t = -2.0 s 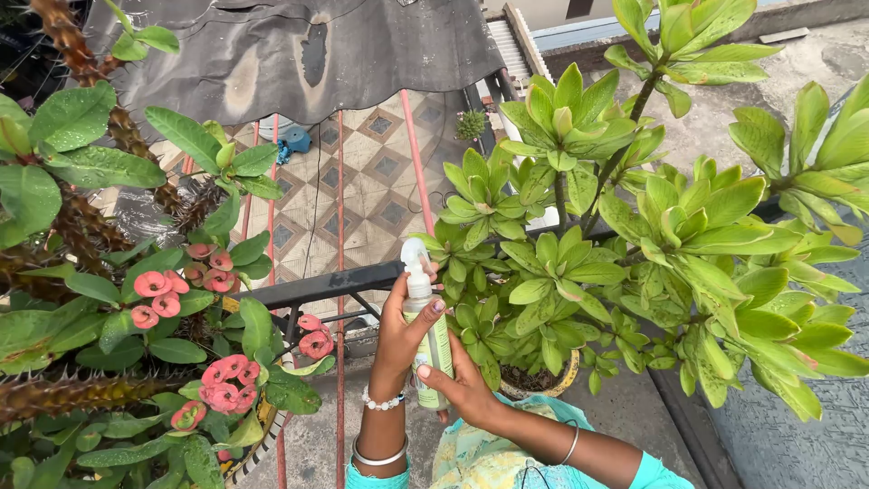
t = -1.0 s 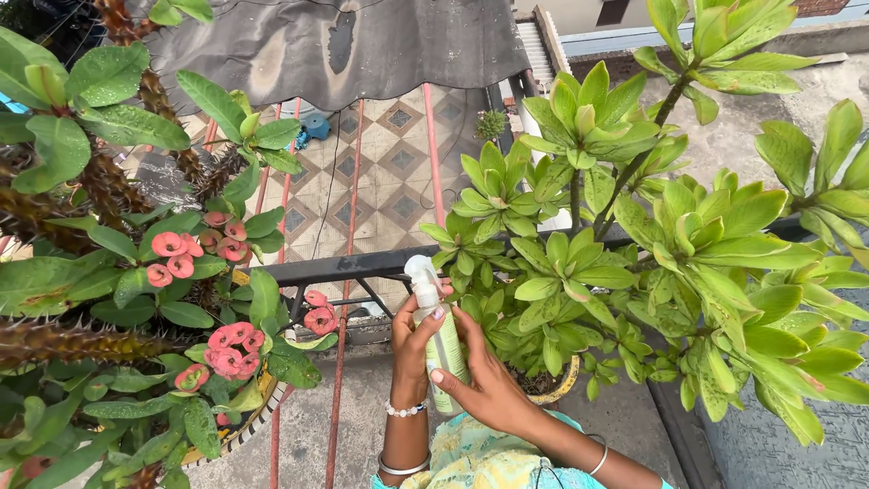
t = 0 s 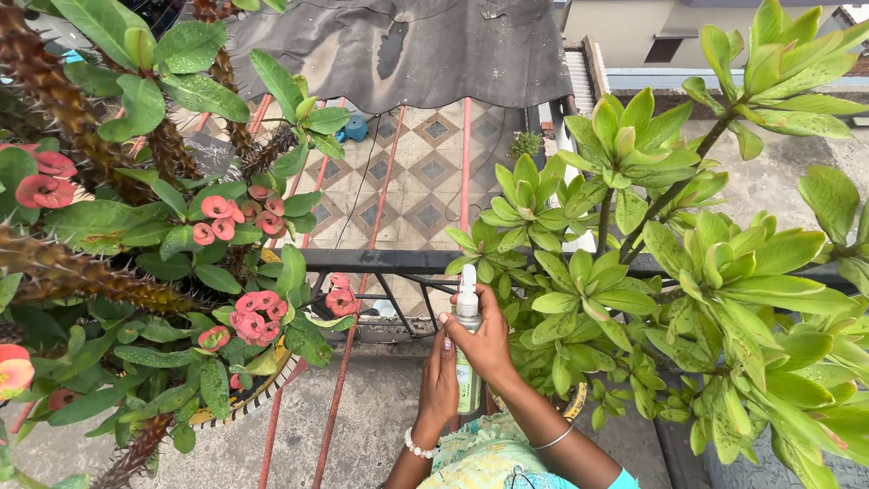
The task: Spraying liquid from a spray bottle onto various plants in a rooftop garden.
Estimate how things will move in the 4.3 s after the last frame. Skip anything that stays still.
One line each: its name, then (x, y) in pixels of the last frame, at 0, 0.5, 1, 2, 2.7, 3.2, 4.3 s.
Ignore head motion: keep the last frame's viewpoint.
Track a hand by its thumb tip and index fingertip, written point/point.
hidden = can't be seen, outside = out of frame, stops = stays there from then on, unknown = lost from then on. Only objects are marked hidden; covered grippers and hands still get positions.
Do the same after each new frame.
spray bottle with green label and white trigger: (467, 340) (468, 343) (464, 347) (474, 349) (477, 351) (476, 369) outside
left hand: (447, 345)/(446, 328) (448, 346)/(449, 327) (444, 351)/(444, 331) (459, 349)/(462, 337) (461, 352)/(467, 337) (456, 371)/(465, 347) outside
right hand: (444, 316)/(461, 289) (444, 321)/(462, 287) (441, 328)/(456, 290) (451, 331)/(463, 306) (456, 333)/(474, 299) (454, 358)/(478, 331) outside

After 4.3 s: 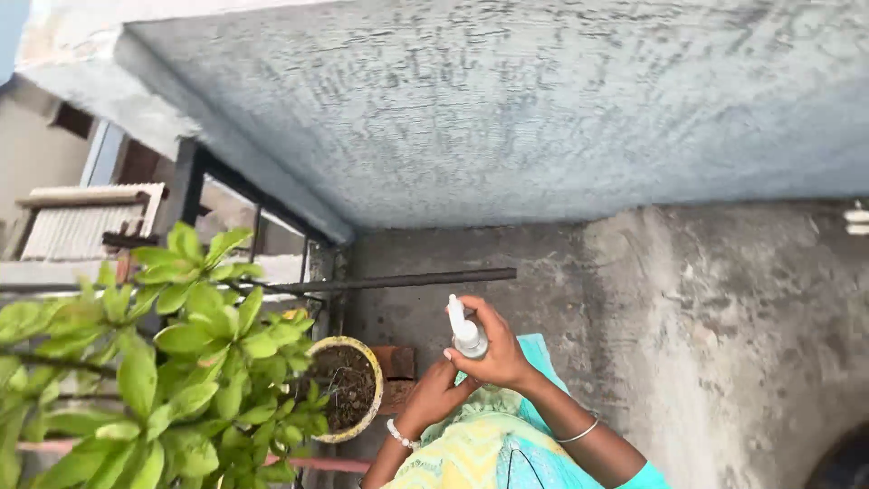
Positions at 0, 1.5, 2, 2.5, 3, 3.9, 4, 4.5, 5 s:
spray bottle with green label and white trigger: (471, 345) outside outside outside outside outside outside outside outside
left hand: (479, 379)/(474, 355) outside outside outside outside outside outside outside outside
right hand: (450, 352)/(456, 302) outside outside outside outside outside outside outside outside

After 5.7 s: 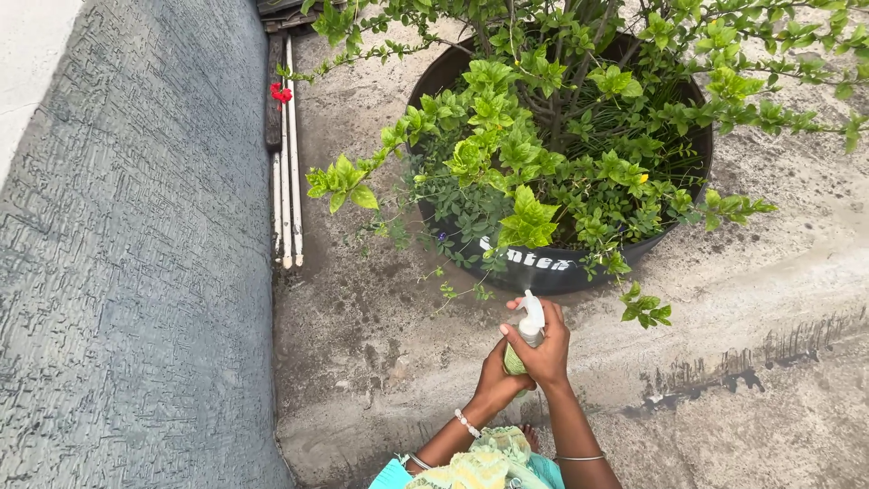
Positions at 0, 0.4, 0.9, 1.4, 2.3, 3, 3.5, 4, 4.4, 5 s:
spray bottle with green label and white trigger: (524, 340) (491, 337) (457, 334) (474, 317) (476, 284) (485, 243) (463, 257) (393, 257) (322, 247) (320, 260)
left hand: (535, 380)/(530, 343) (508, 363)/(499, 326) (475, 312)/(432, 262) (496, 299)/(457, 249) (491, 265)/(483, 227) (504, 267)/(508, 211) (473, 225)/(481, 204) (396, 221)/(421, 205) (320, 231)/(371, 216) (296, 294)/(351, 248)
right hand: (504, 326)/(520, 303) (499, 365)/(519, 298) (467, 382)/(470, 341) (479, 366)/(486, 324) (459, 334)/(480, 304) unknown

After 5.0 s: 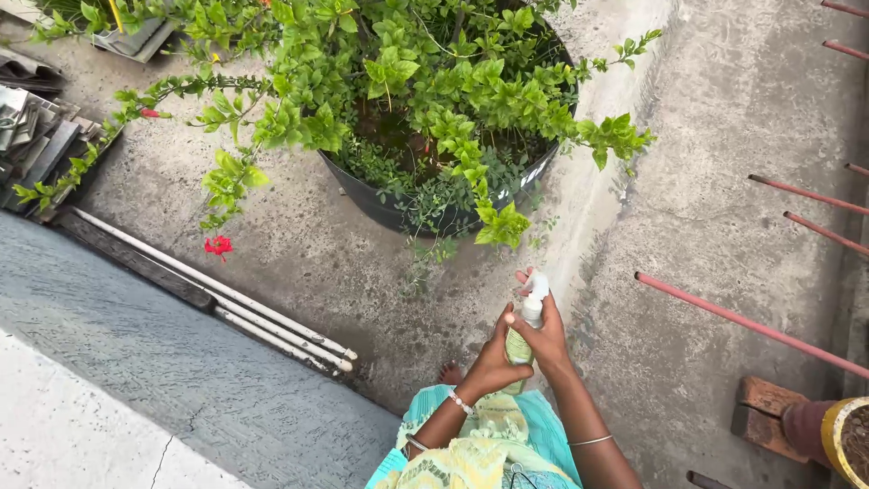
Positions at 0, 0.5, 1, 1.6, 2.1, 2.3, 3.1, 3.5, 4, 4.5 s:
spray bottle with green label and white trigger: (524, 330) (515, 314) (526, 303) (521, 305) stops
left hand: (529, 367)/(506, 303) (530, 344)/(518, 305) (538, 334)/(527, 301) (531, 336)/(521, 303) (532, 342)/(524, 312) (530, 340)/(523, 313) (528, 343)/(518, 314) (529, 351)/(517, 314) stops
right hand: (507, 315)/(528, 275) (499, 293)/(510, 271) (510, 278)/(519, 262) (506, 281)/(515, 266) (507, 285)/(519, 262) (508, 279)/(516, 269) (513, 280)/(520, 272) (515, 289)/(519, 280) stops

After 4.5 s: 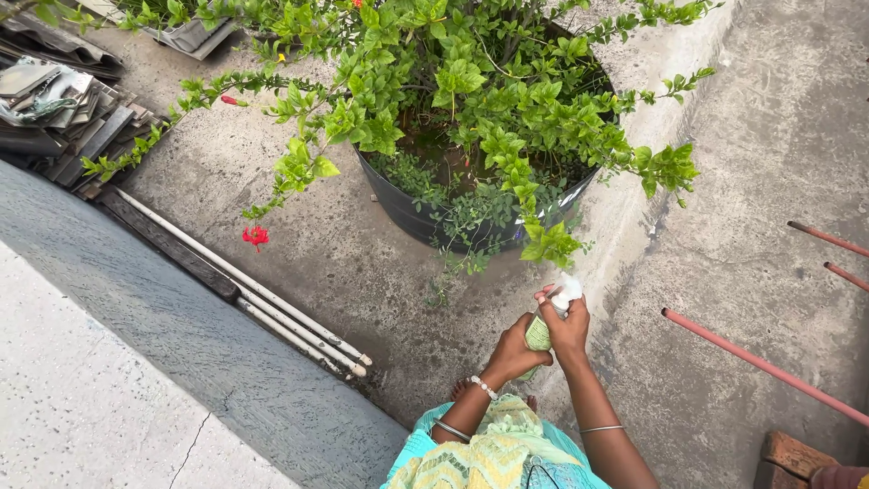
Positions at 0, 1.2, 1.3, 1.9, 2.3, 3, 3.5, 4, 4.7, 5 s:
spray bottle with green label and white trigger: (549, 322) (510, 284) (510, 279) (516, 264) (517, 265) (521, 273) (515, 291) (517, 316) (516, 330) (519, 338)
left hand: (550, 361)/(541, 326) (528, 260)/(515, 247) (524, 251)/(511, 250) (528, 232)/(511, 217) (535, 238)/(515, 228) (549, 258)/(518, 220) (542, 280)/(519, 245) (543, 304)/(523, 271) (548, 329)/(524, 281) (549, 338)/(534, 302)
right hand: (542, 299)/(548, 288) (503, 324)/(518, 288) (507, 318)/(521, 283) (516, 307)/(511, 289) (516, 306)/(512, 286) (509, 312)/(512, 297) (498, 330)/(502, 314) (499, 351)/(505, 336) (495, 369)/(500, 351) (495, 373)/(501, 354)

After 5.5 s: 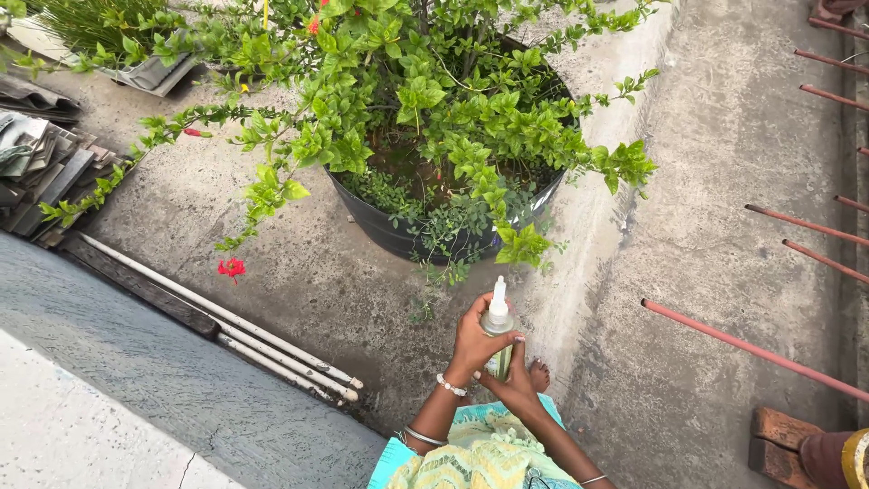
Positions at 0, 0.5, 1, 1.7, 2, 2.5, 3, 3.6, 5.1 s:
spray bottle with green label and white trigger: (497, 334) (444, 308) (342, 285) (346, 298) (324, 303) (315, 293) (316, 292) (317, 293) (298, 294)
left hand: (523, 336)/(506, 301) (445, 320)/(426, 258) (378, 307)/(345, 284) (380, 318)/(343, 283) (361, 320)/(325, 288) (348, 315)/(313, 283) (349, 317)/(321, 294) (347, 316)/(319, 291) (330, 318)/(304, 302)
right hand: (477, 372)/(505, 328) (443, 289)/(445, 248) (310, 282)/(320, 230) (313, 300)/(323, 268) (290, 303)/(301, 266) (283, 294)/(291, 259) (287, 292)/(287, 258) (288, 295)/(295, 271) (268, 292)/(269, 267)

